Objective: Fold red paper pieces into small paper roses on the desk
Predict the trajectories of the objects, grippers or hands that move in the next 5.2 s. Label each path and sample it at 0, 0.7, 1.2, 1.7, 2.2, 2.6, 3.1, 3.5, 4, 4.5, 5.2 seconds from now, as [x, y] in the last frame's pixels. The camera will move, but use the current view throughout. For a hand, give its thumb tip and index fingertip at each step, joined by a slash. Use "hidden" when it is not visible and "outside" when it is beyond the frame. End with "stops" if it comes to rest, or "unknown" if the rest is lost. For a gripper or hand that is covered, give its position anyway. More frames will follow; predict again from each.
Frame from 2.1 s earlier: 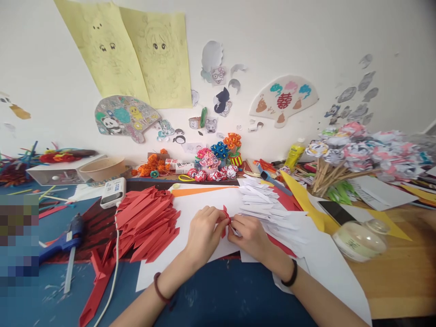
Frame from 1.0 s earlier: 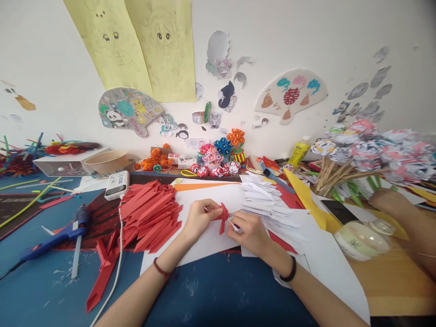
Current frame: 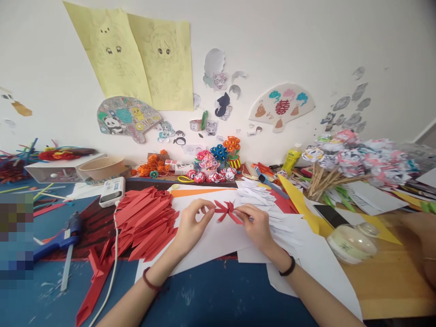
red and white folded paper rose: [228, 210] [226, 214] [226, 214] [226, 215] [227, 215] [226, 212] [223, 205] [219, 202] [219, 205] stops
left hand: [213, 208]/[214, 209] [228, 226]/[228, 221] [223, 223]/[227, 219] [224, 223]/[228, 219] [224, 224]/[228, 219] [225, 221]/[229, 217] [219, 213]/[224, 209] [220, 213]/[219, 216] [220, 217]/[223, 216] [220, 218]/[220, 219] [217, 217]/[219, 218]
right hand: [238, 210]/[235, 214] [232, 215]/[231, 220] [231, 221]/[227, 217] [231, 222]/[227, 217] [231, 224]/[226, 217] [233, 221]/[227, 215] [228, 213]/[225, 214] [225, 212]/[221, 208] [224, 214]/[222, 215] [225, 214]/[224, 219] [224, 217]/[223, 219]

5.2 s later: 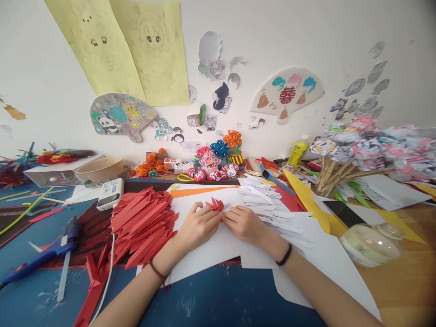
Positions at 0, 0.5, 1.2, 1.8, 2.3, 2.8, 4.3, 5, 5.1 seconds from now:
red and white folded paper rose: [217, 206] [218, 207] [217, 208] [218, 209] [217, 209] [218, 212] [218, 216] stops
left hand: [218, 220]/[220, 220] [219, 221]/[217, 223] [223, 226]/[224, 224] [220, 219]/[220, 224] [218, 219]/[221, 221] [221, 224]/[221, 224] [220, 214]/[220, 219] [212, 208]/[211, 215] [212, 208]/[211, 215]
right hand: [225, 219]/[225, 221] [223, 222]/[223, 223] [224, 221]/[225, 223] [228, 219]/[225, 227] [227, 218]/[222, 219] [232, 218]/[226, 224] [225, 220]/[228, 226] [227, 220]/[230, 229] [227, 220]/[231, 230]

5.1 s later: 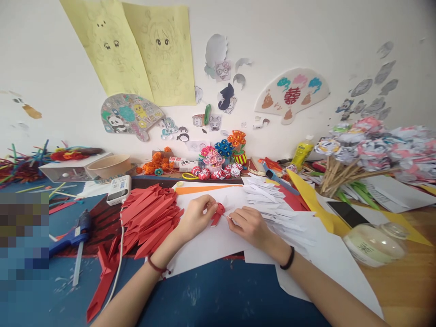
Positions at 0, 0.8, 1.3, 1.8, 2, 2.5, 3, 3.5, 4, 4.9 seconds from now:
left hand: [217, 204]/[215, 211] [222, 210]/[220, 215] [223, 211]/[221, 217] [222, 214]/[222, 218] [223, 214]/[224, 218] [223, 215]/[225, 221] [220, 210]/[221, 217] [217, 206]/[218, 214] [216, 205]/[218, 213] [224, 214]/[222, 216]

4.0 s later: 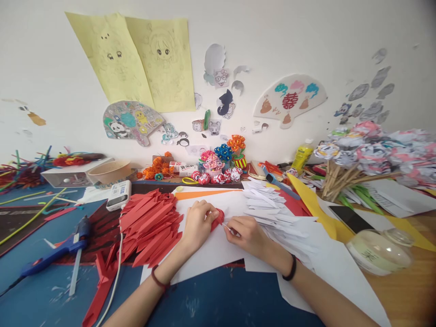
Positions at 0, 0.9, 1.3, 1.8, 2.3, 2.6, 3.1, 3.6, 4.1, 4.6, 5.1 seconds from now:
red and white folded paper rose: [219, 217] [223, 213] [223, 214] [224, 214] [223, 217] [223, 217] [222, 217] [226, 208] [229, 208] stops
left hand: [216, 210]/[217, 219] [224, 219]/[222, 221] [223, 219]/[222, 221] [222, 219]/[221, 221] [223, 215]/[220, 220] [221, 213]/[220, 217] [221, 212]/[218, 216] [226, 219]/[225, 209] [230, 230]/[229, 217] [225, 222]/[227, 215] [224, 223]/[227, 216]
right hand: [228, 226]/[232, 235] [231, 221]/[234, 231] [231, 222]/[234, 231] [231, 222]/[233, 231] [230, 226]/[235, 236] [231, 227]/[235, 236] [232, 226]/[236, 235] [239, 210]/[239, 217] [242, 210]/[241, 217] [233, 215]/[232, 214] [230, 219]/[230, 217]

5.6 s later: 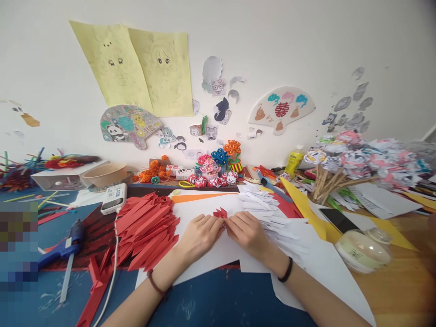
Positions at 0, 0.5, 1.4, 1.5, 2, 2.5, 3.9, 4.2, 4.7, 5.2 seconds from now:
left hand: [222, 226]/[222, 224] [221, 224]/[222, 221] [220, 227]/[224, 222] [220, 228]/[223, 225] [220, 227]/[219, 230] [219, 227]/[217, 234] [218, 228]/[222, 232] [222, 227]/[225, 229] stops
right hand: [228, 224]/[224, 225] [231, 222]/[224, 221] [230, 223]/[225, 222] [229, 224]/[224, 223] [227, 227]/[222, 227] [225, 226]/[226, 234] [232, 224]/[226, 231] stops

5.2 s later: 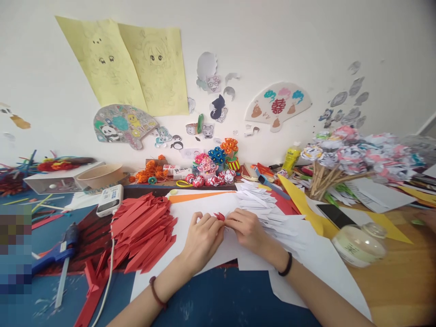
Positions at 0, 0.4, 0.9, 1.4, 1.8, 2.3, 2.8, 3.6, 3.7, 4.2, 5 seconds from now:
left hand: [221, 226]/[224, 228] [222, 223]/[222, 228] [219, 218]/[218, 225] [218, 217]/[218, 224] [214, 216]/[215, 222] [210, 215]/[211, 220] [201, 211]/[202, 216] [220, 225]/[219, 221] stops
right hand: [231, 221]/[224, 227] [227, 220]/[225, 227] [226, 217]/[224, 221] [221, 224]/[223, 224] [225, 225]/[225, 231] [225, 229]/[225, 236] [226, 225]/[226, 234] [226, 215]/[227, 220] [226, 215]/[227, 220] [223, 224]/[222, 217] [225, 223]/[223, 217]

